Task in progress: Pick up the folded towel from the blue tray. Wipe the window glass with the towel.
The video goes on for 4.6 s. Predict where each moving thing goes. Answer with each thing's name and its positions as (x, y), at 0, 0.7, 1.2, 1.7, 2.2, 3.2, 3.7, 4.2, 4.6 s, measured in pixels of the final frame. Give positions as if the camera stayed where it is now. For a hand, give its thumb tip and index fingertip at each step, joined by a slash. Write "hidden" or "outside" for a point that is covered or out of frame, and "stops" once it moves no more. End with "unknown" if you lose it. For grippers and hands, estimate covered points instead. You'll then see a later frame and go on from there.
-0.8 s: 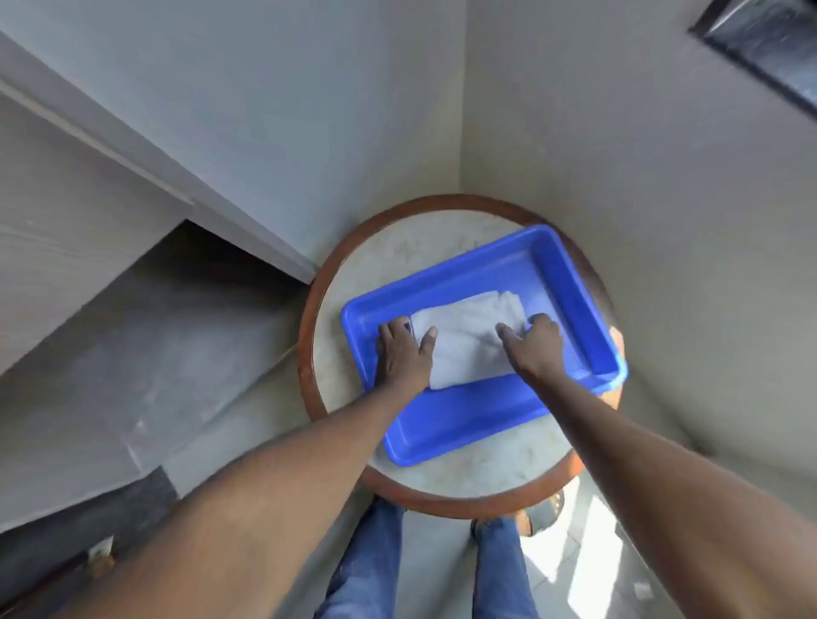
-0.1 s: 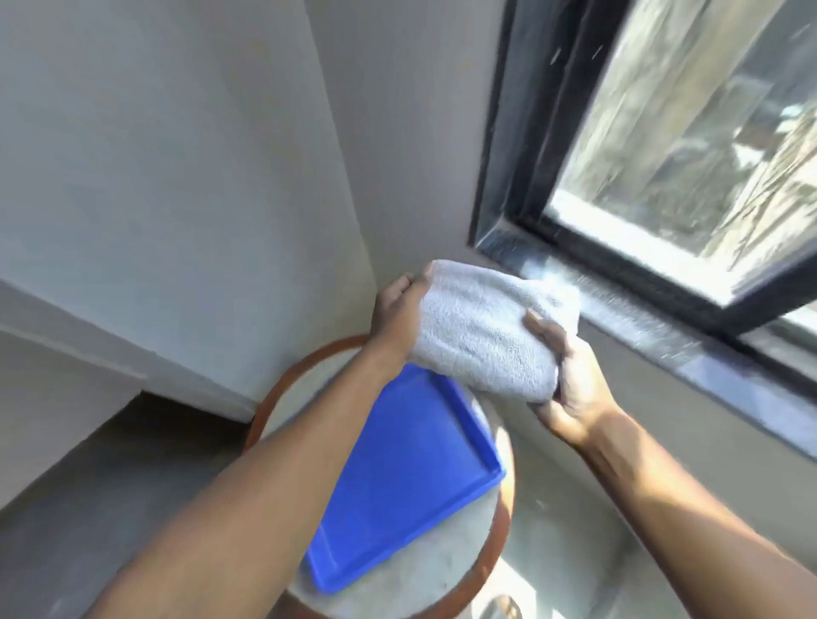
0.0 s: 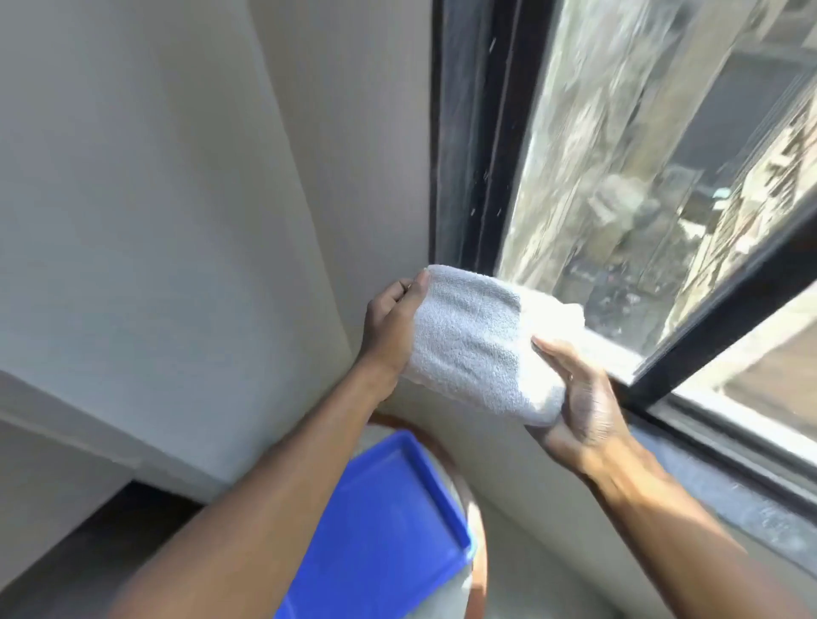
white folded towel: (492, 342) hidden hidden outside hidden hidden hidden hidden hidden

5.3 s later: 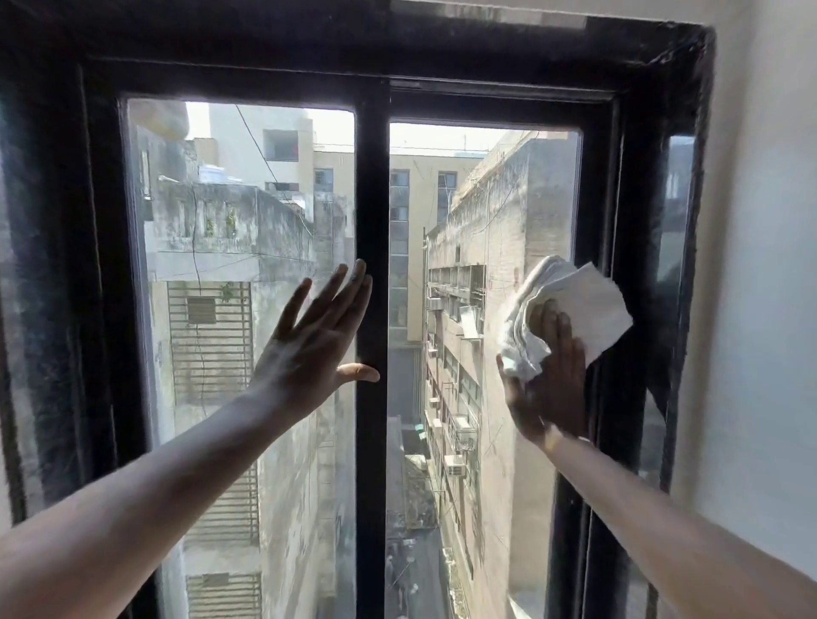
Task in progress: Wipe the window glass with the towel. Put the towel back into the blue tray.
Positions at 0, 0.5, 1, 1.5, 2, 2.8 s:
white folded towel: (564, 316) (458, 398) (570, 275) (440, 440) (444, 519) outside
left hand: (370, 368)/(356, 273) (371, 372)/(359, 272) (364, 376)/(360, 272) (365, 378)/(364, 296) (356, 469)/(354, 473) outside
right hand: (493, 373)/(523, 328) (468, 447)/(445, 398) (499, 333)/(533, 286) (452, 484)/(420, 439) (481, 492)/(443, 488) outside

